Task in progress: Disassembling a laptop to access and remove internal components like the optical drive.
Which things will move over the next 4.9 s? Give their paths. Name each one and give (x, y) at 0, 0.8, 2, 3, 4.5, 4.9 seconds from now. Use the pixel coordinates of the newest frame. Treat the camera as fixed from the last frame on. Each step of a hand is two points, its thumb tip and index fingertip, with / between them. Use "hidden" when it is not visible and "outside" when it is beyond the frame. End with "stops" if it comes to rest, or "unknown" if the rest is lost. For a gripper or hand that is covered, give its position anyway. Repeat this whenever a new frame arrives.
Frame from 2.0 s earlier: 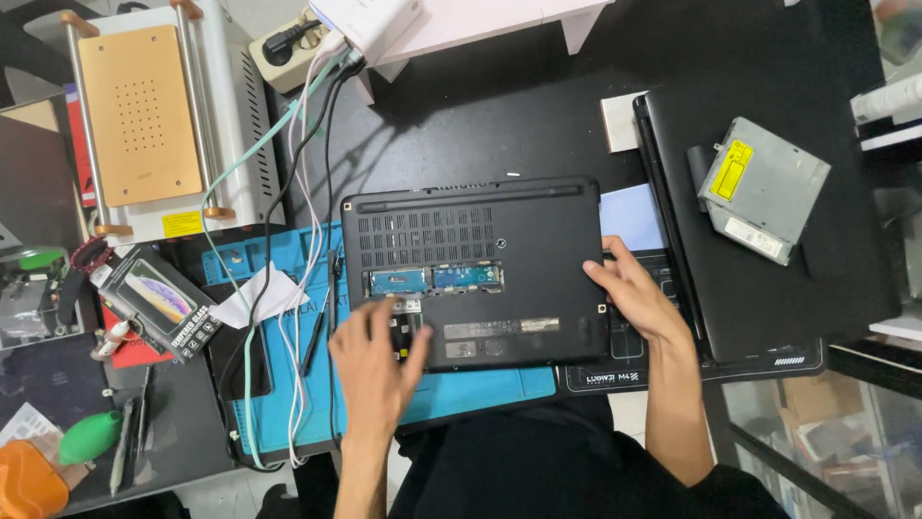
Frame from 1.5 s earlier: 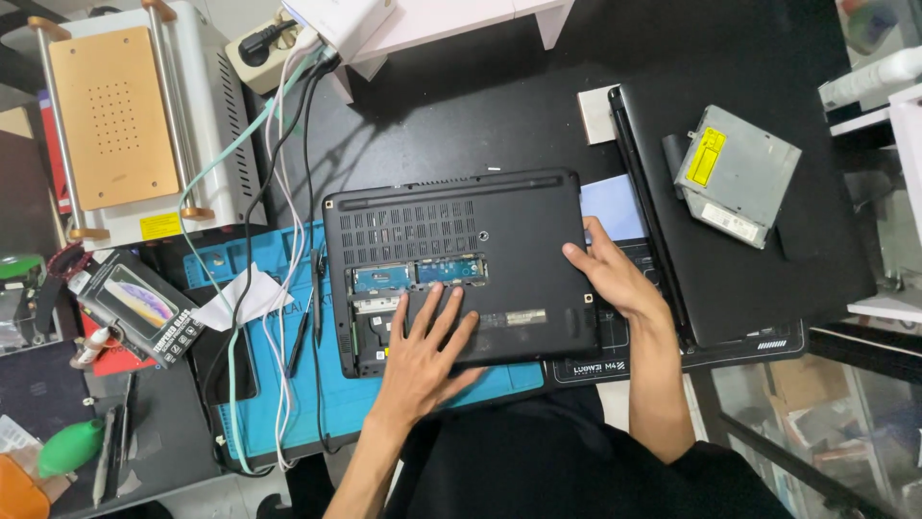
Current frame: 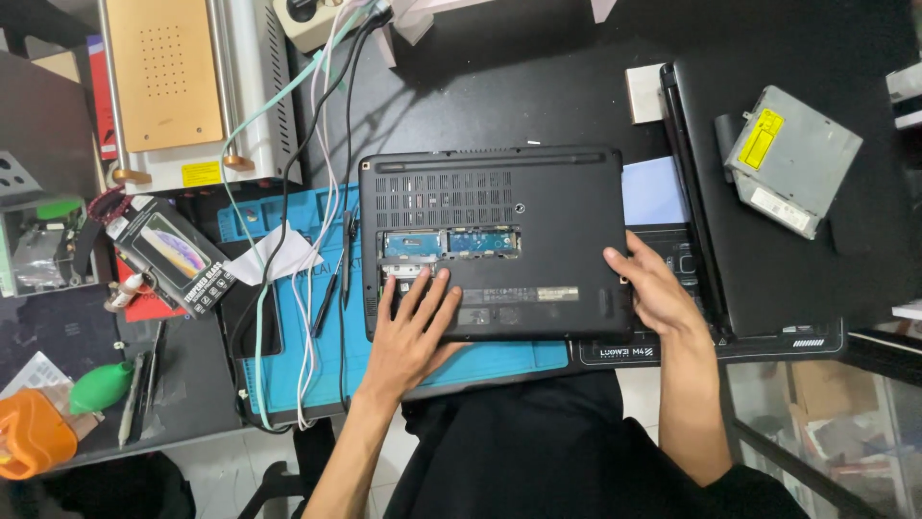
left hand: (465, 341)/(455, 286) (423, 345)/(385, 290) (419, 372)/(404, 348) (402, 368)/(383, 345) (386, 321)/(362, 304) (386, 318)/(363, 303)
right hand: (609, 253)/(600, 230) (632, 280)/(613, 251) (618, 289)/(604, 254) (618, 291)/(603, 256) (629, 293)/(624, 274) (632, 296)/(627, 275)

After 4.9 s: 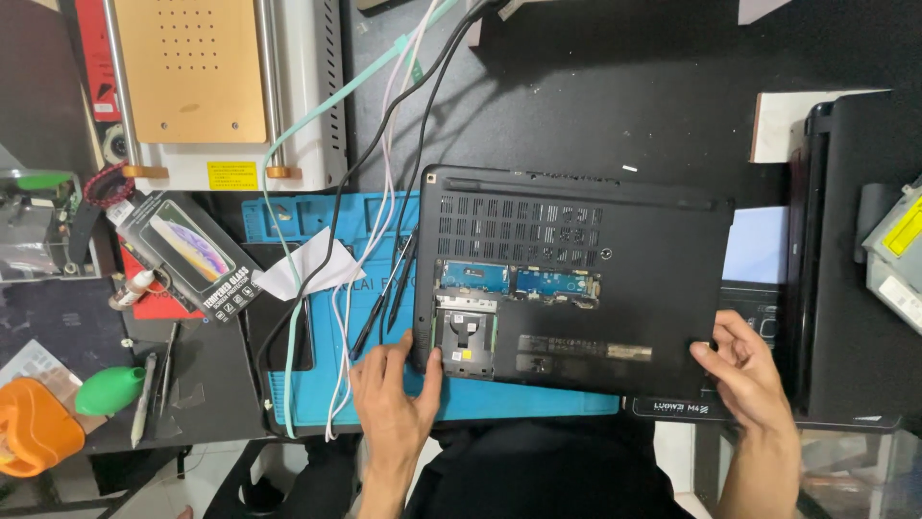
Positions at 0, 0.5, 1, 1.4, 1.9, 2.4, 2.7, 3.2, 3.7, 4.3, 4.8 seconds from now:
black laptop with open bottom access bays: (571, 281) (571, 287) (570, 285) (572, 288) (579, 292) (592, 305) (592, 314) (582, 311) (559, 304) (555, 291) (565, 288)
left hand: (435, 355)/(411, 335) (436, 347)/(413, 331) (433, 346)/(411, 330) (434, 345)/(409, 326) (434, 345)/(410, 328) (441, 347)/(416, 337) (442, 349)/(417, 342) (444, 349)/(415, 343) (438, 352)/(409, 335) (640, 417)/(699, 362) (702, 445)/(720, 438)
right hand: (698, 347)/(696, 320) (698, 360)/(701, 333) (698, 361)/(699, 332) (708, 358)/(704, 342) (712, 361)/(718, 352) (716, 376)/(717, 359) (723, 382)/(728, 350) (716, 382)/(719, 348) (689, 372)/(683, 341) (701, 371)/(678, 337) (725, 347)/(689, 324)

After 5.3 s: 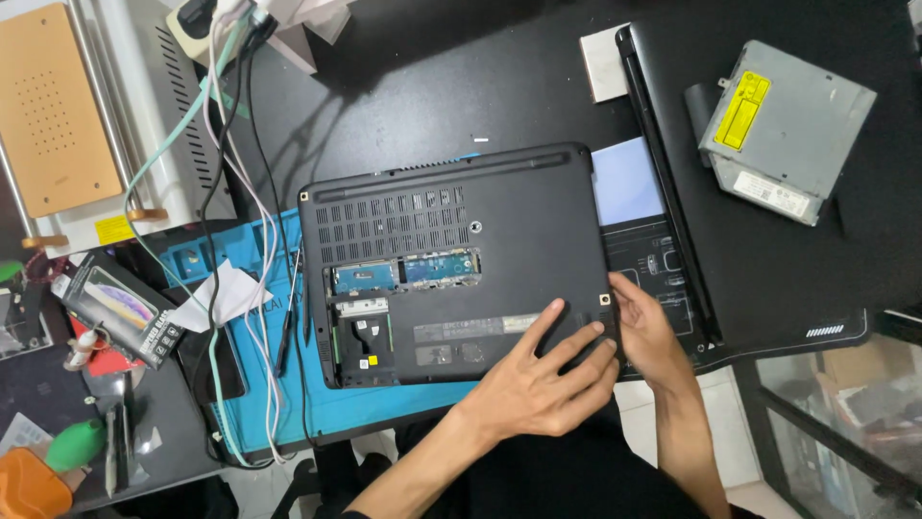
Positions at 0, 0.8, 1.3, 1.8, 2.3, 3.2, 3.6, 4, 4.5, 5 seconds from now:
black laptop with open bottom access bays: (458, 267) (468, 274) (466, 276) (466, 280) (465, 287) (471, 277) (476, 286) (472, 298) (434, 295) (426, 267)
left hand: (594, 384)/(606, 369) (386, 385)/(334, 346) (382, 385)/(335, 347) (379, 385)/(331, 348) (378, 386)/(323, 346) (380, 380)/(324, 341) (382, 383)/(328, 342) (369, 385)/(336, 375) (368, 373)/(347, 369) (344, 343)/(351, 344)
right hand: (595, 308)/(588, 279) (599, 315)/(600, 276) (600, 310)/(604, 273) (629, 309)/(636, 273) (550, 375)/(559, 330) (515, 360)/(517, 351) (521, 345)/(514, 346) (519, 351)/(515, 343) (481, 323)/(479, 302) (480, 261)/(478, 228)

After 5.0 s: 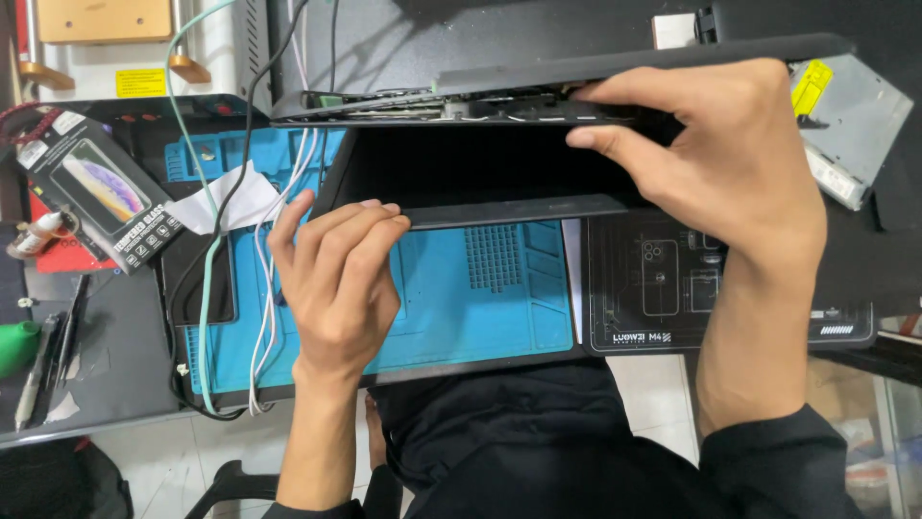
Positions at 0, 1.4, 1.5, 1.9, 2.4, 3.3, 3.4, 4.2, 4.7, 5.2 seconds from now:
black laptop with open bottom access bays: (519, 130) (531, 169) (532, 172) (528, 171) (530, 175) (533, 179) (535, 178) (543, 170) (542, 173) (538, 191)
left hand: (384, 229)/(402, 217) (392, 255)/(361, 239) (390, 256)/(360, 242) (382, 256)/(355, 244) (382, 284)/(382, 299) (378, 306)/(336, 291) (349, 281)/(300, 262) (364, 271)/(340, 203) (359, 252)/(335, 198) (374, 286)/(336, 252)
right hand: (581, 134)/(593, 86) (622, 290)/(582, 242) (638, 283)/(586, 244) (628, 277)/(605, 250) (643, 283)/(612, 242) (635, 266)/(621, 244) (632, 267)/(613, 248) (633, 262)/(592, 234) (629, 274)/(589, 242) (596, 320)/(569, 285)

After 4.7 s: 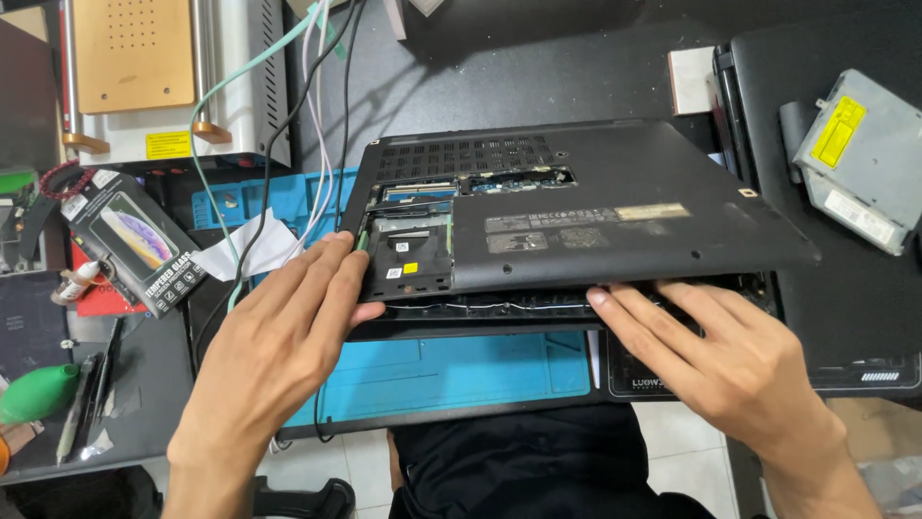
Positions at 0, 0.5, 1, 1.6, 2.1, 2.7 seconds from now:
black laptop with open bottom access bays: (555, 219) (551, 235) (533, 243) stops
left hand: (374, 301)/(352, 251) (388, 330)/(352, 299) (409, 356)/(374, 338) (406, 360)/(375, 338) (318, 321)/(308, 311) (413, 339)/(375, 308)
right hand: (640, 326)/(600, 294) (608, 370)/(580, 335) (522, 388)/(514, 340) (445, 361)/(422, 270) (444, 362)/(430, 285) (430, 355)/(428, 281)

